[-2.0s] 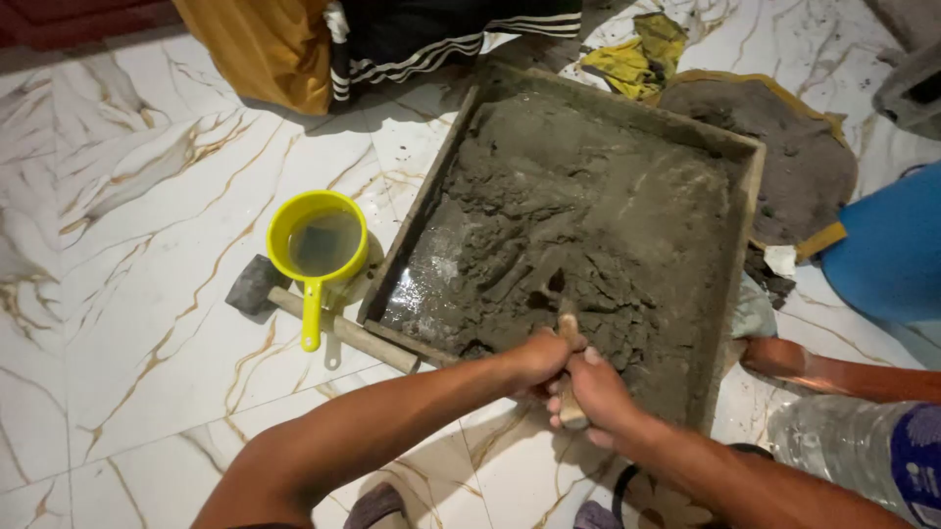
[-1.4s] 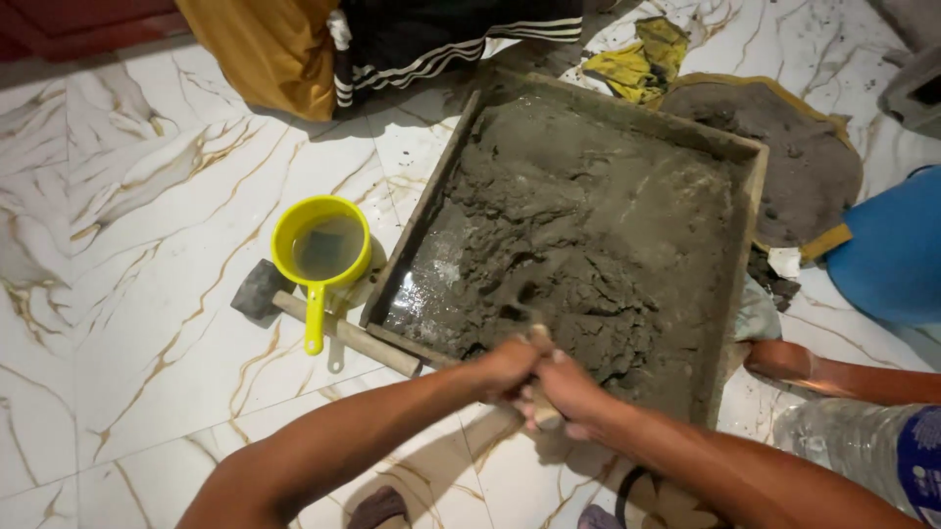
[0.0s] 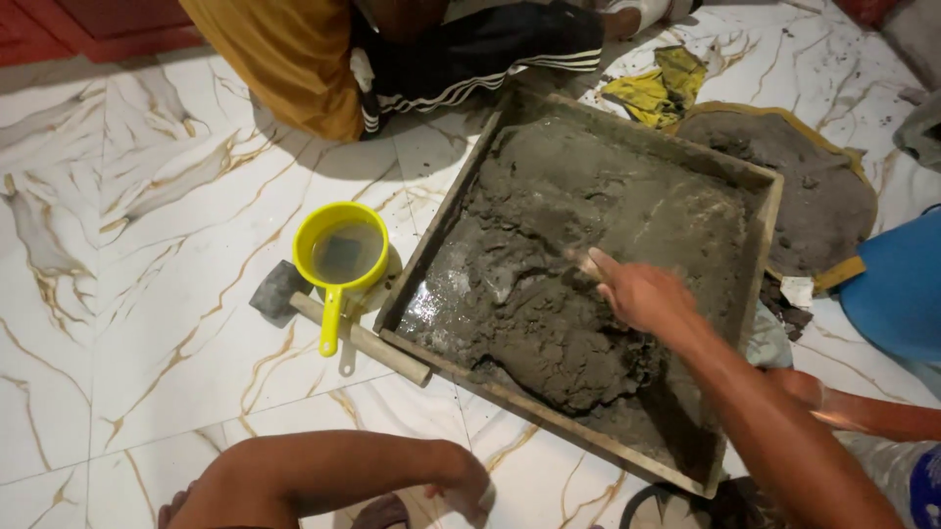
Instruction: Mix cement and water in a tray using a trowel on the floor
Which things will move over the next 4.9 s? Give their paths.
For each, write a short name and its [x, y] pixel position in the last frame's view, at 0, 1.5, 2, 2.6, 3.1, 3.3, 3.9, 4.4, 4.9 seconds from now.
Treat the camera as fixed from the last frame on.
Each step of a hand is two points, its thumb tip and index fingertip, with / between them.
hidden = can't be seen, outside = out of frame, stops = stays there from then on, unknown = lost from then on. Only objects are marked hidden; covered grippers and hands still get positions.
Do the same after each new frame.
wooden-handled trowel: [588, 264] [534, 325] [497, 319] [446, 259] [427, 289] [417, 293] [437, 275] [431, 281] [433, 292]
left hand: [475, 521]/[465, 514] [454, 525]/[459, 524] [510, 303]/[510, 320] [427, 251]/[430, 241] [408, 300]/[427, 250] [381, 325]/[416, 275] [437, 285]/[431, 283] [432, 295]/[423, 296] [434, 300]/[424, 282]
right hand: [608, 287]/[598, 252] [546, 345]/[543, 321] [507, 367]/[508, 324] [504, 412]/[499, 372] [522, 433]/[509, 391] [523, 437]/[509, 393] [505, 432]/[491, 395] [499, 428]/[483, 387] [503, 432]/[488, 395]

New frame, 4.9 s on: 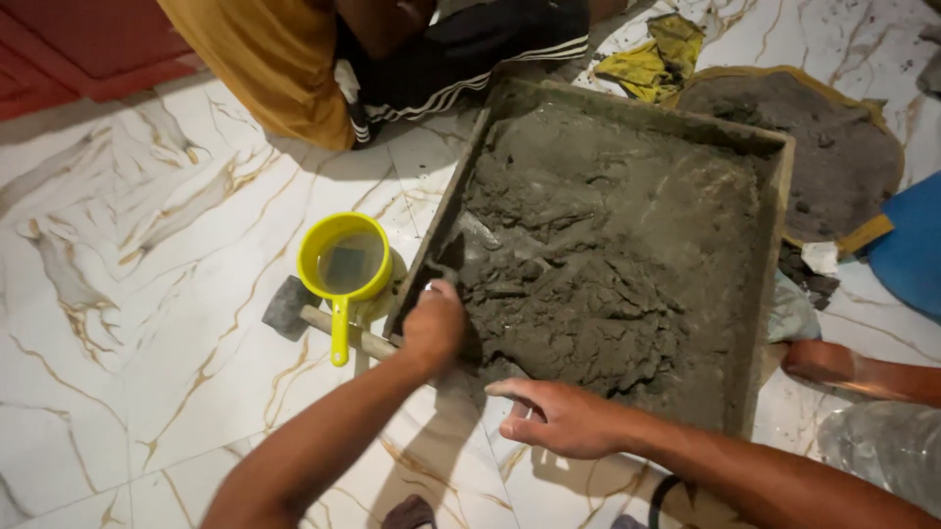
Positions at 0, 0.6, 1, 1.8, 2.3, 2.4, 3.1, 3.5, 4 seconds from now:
wooden-handled trowel: [438, 291] [453, 294] [437, 314] [531, 356] [464, 368] [461, 382] [519, 316] [533, 318] [563, 298]
left hand: [440, 299]/[428, 282] [470, 318]/[448, 282] [454, 344]/[427, 304] [544, 380]/[536, 369] [559, 494]/[548, 459] [563, 517]/[554, 484] outside/[570, 496] [570, 516]/[571, 483] outside/[561, 508]
right hand: [509, 431]/[494, 394] [520, 434]/[502, 401] [517, 436]/[499, 403] [518, 363]/[522, 384] [464, 362]/[488, 410] [465, 400]/[448, 380] [529, 331]/[526, 319] [545, 334]/[554, 326] [565, 305]/[551, 283]

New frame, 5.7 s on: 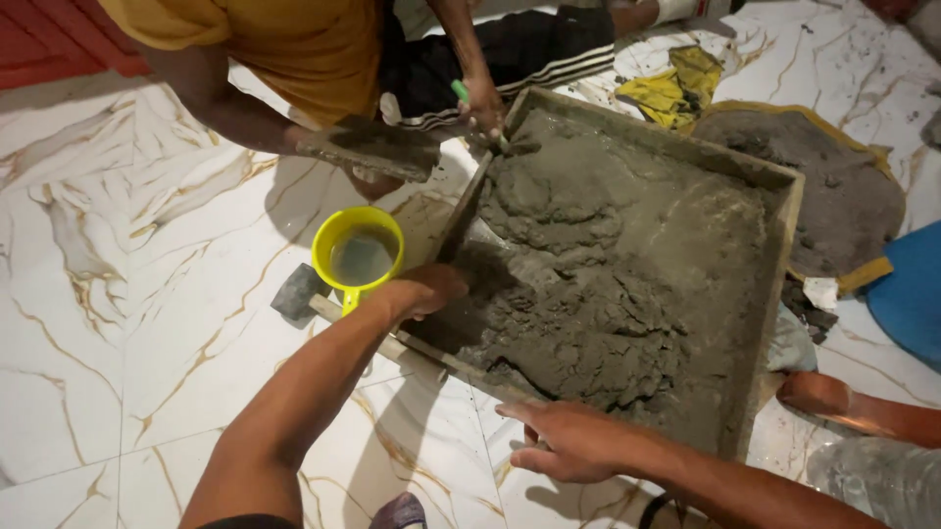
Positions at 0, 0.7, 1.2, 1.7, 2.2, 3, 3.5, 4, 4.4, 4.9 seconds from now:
wooden-handled trowel: [459, 285] [473, 318] [475, 328] [452, 262] [458, 284] [461, 309] [417, 318] [476, 336] [490, 327] [482, 285]
left hand: [458, 291]/[444, 304] [475, 326]/[457, 328] [474, 343]/[459, 341] [451, 282]/[451, 270] [446, 304]/[448, 296] [456, 348]/[446, 335] [427, 348]/[418, 345] [488, 330]/[478, 348] [480, 341]/[473, 334] [469, 306]/[463, 310]
right hand: [519, 457]/[503, 407] [518, 463]/[501, 409] [534, 462]/[513, 411] [529, 468]/[509, 418] [526, 469]/[505, 422] [526, 475]/[504, 425] [526, 475]/[507, 427] [527, 480]/[505, 432] [531, 485]/[512, 438] [530, 482]/[513, 434]

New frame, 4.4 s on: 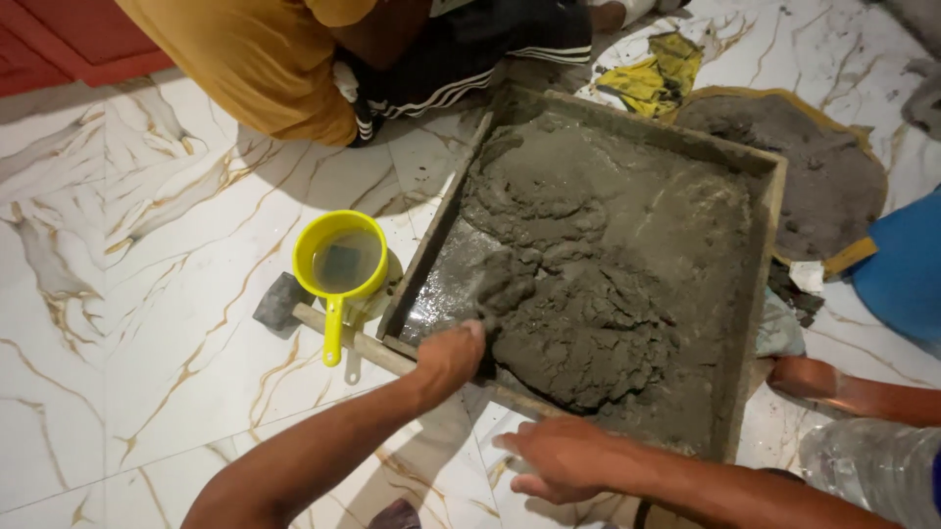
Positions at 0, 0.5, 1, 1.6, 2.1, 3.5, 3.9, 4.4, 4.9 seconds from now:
wooden-handled trowel: [476, 326] [467, 285] [470, 299] [463, 313] [474, 284] [455, 298] [476, 355] [468, 335] [465, 345]
left hand: [467, 341]/[460, 334] [455, 306]/[450, 310] [461, 326]/[453, 325] [454, 337]/[449, 323] [463, 303]/[456, 300] [442, 329]/[446, 309] [472, 379]/[461, 368] [456, 353]/[450, 344] [463, 364]/[451, 363]

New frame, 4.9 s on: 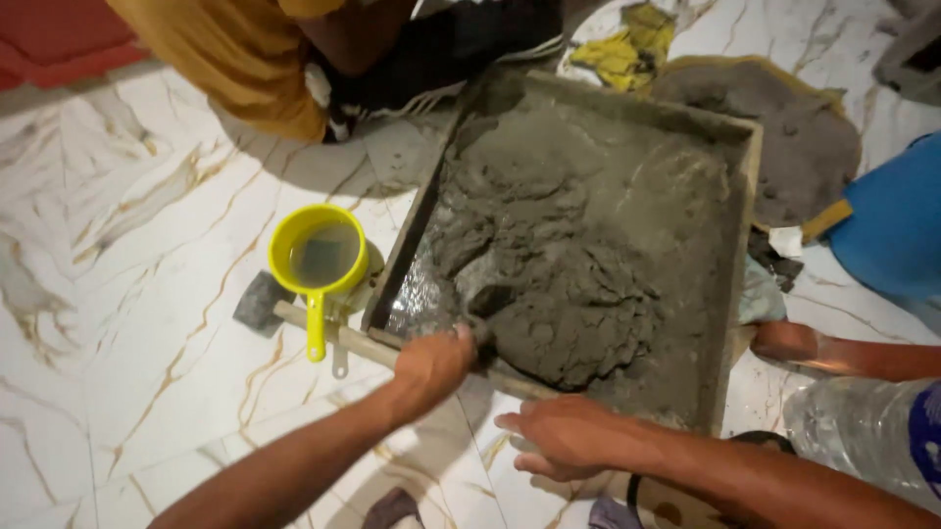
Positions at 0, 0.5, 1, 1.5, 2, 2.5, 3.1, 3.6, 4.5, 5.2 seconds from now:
wooden-handled trowel: [466, 332] [484, 299] [468, 303] [460, 267] [481, 299] [489, 267] [437, 269] [463, 334] [487, 302] [507, 336]
left hand: [464, 350]/[452, 350] [483, 315]/[478, 310] [460, 312]/[455, 316] [458, 274]/[443, 280] [474, 317]/[459, 316] [475, 281]/[468, 285] [437, 288]/[430, 283] [457, 353]/[447, 348] [477, 319]/[468, 322] [514, 334]/[513, 362]
right hand: [525, 470]/[504, 425] [529, 472]/[509, 425] [535, 463]/[515, 416] [515, 467]/[495, 422] [519, 464]/[500, 420] [524, 468]/[503, 423] [525, 471]/[505, 426] [524, 467]/[504, 422] [533, 474]/[512, 428] [502, 366]/[503, 351]

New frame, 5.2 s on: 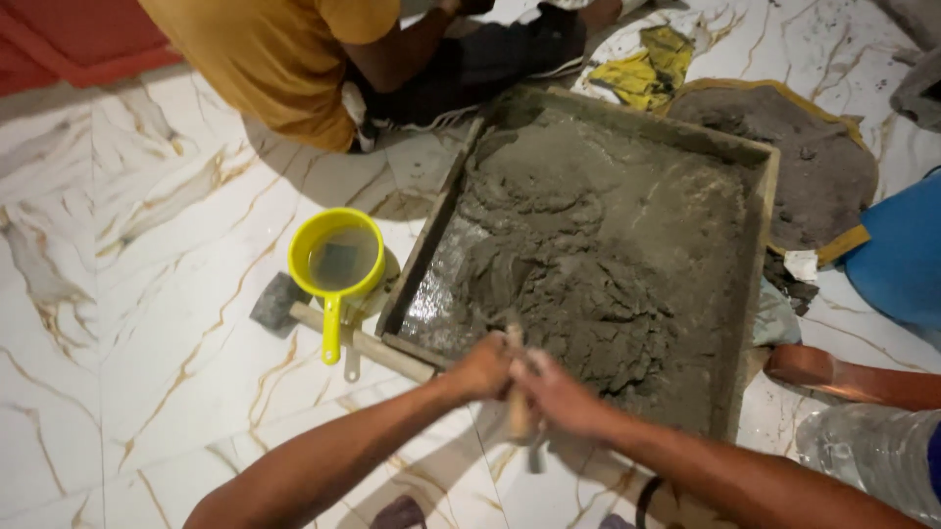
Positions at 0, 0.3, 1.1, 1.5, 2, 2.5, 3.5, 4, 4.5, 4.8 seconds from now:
wooden-handled trowel: [515, 344] [534, 327] [501, 341] [503, 375] [548, 287] [566, 276] [550, 254] [554, 320] [558, 324] [554, 292]
left hand: [521, 342]/[518, 371] [538, 433]/[534, 436] outside/[500, 518] outside/[517, 510] [499, 499]/[498, 476] [476, 475]/[495, 446] [476, 472]/[476, 465] [483, 477]/[500, 444] [480, 477]/[493, 450] [472, 478]/[469, 468]
right hand: [510, 374]/[510, 359] [543, 354]/[542, 339] [514, 366]/[511, 352] [542, 407]/[510, 366] [559, 301]/[572, 328] [578, 294]/[588, 303] [560, 278]/[557, 269] [581, 341]/[565, 312] [590, 336]/[563, 317] [586, 305]/[574, 281]

